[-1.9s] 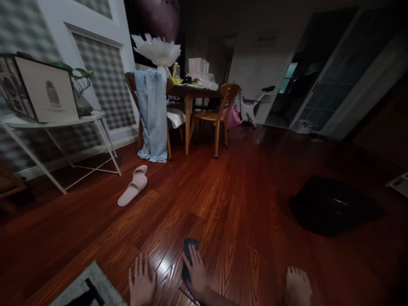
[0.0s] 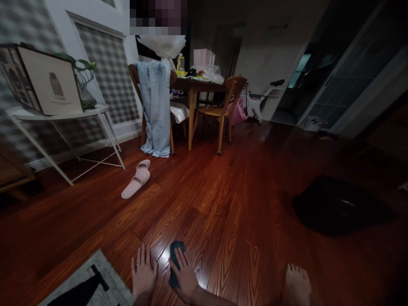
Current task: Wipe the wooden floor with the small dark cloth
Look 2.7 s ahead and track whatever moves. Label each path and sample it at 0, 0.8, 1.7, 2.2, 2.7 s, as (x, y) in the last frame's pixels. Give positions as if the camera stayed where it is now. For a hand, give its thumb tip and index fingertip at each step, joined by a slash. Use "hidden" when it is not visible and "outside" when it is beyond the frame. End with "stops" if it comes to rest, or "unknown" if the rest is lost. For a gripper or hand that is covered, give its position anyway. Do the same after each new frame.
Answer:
small dark teal cloth: (177, 263) (189, 249) (182, 256) (203, 234) (189, 235)
right hand: (170, 287)/(169, 258) (182, 268)/(183, 242) (171, 273)/(175, 251) (196, 243)/(197, 229) (182, 249)/(183, 231)

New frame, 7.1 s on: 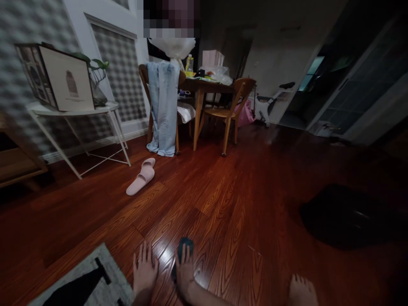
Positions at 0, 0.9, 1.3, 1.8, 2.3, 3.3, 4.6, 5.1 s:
small dark teal cloth: hidden (167, 269) (205, 228) (175, 267) (206, 236) (198, 247) (202, 233) (196, 245)

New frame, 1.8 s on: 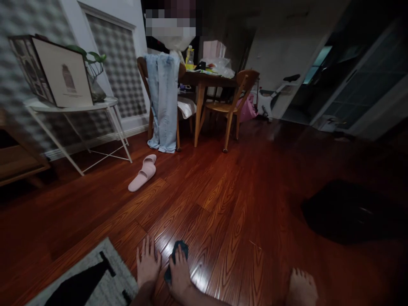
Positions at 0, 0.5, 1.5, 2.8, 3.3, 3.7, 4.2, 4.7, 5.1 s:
small dark teal cloth: (177, 260) (207, 231) (200, 241) (203, 227) (198, 239) (191, 238) (225, 235) (176, 255) (237, 230)
right hand: (166, 282)/(169, 255) (198, 240)/(201, 225) (192, 256)/(193, 235) (199, 242)/(198, 223) (190, 252)/(193, 232) (188, 256)/(184, 234) (215, 243)/(220, 228) (173, 278)/(168, 253) (229, 238)/(232, 223)

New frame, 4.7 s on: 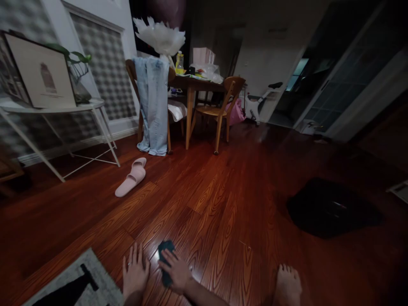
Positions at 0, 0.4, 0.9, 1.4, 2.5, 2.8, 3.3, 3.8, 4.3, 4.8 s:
small dark teal cloth: (166, 261) (228, 230) (166, 261) (226, 228) (225, 228) (192, 239) (188, 234) (219, 230) (217, 230) (196, 238)
right hand: (162, 286)/(158, 259) (220, 239)/(223, 224) (160, 284)/(159, 255) (219, 235)/(221, 220) (219, 237)/(221, 222) (185, 251)/(187, 231) (186, 249)/(182, 230) (211, 238)/(216, 223) (210, 238)/(215, 224) (188, 251)/(191, 231)

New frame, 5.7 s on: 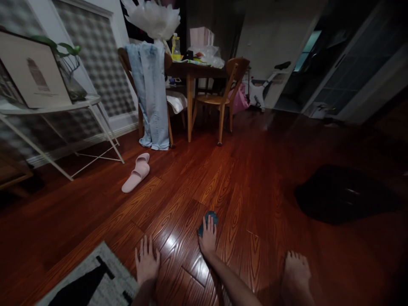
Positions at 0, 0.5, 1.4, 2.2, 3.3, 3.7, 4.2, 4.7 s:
small dark teal cloth: (208, 223) (201, 225) (184, 241) (202, 226) (194, 234) (184, 241) (211, 224) (190, 230)
right hand: (202, 233)/(204, 217) (195, 237)/(196, 219) (176, 259)/(177, 236) (194, 238)/(195, 220) (185, 251)/(186, 229) (182, 262)/(174, 241) (204, 235)/(204, 217) (186, 245)/(183, 226)

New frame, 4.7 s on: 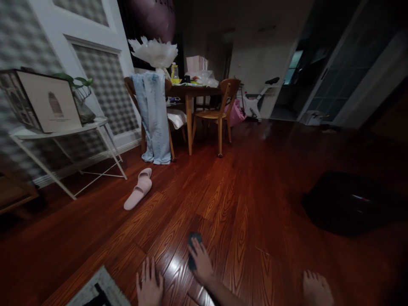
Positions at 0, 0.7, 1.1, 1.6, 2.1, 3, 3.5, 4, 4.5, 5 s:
small dark teal cloth: (194, 250) (184, 267) (206, 243) (244, 242) (178, 259) (200, 247) (214, 229) (222, 237) (184, 256) (233, 235)
right hand: (190, 268)/(186, 246) (177, 295)/(174, 264) (207, 259)/(199, 241) (235, 248)/(241, 236) (175, 286)/(169, 258) (192, 263)/(191, 240) (211, 243)/(207, 225) (214, 247)/(217, 233) (182, 273)/(174, 254) (223, 239)/(226, 229)

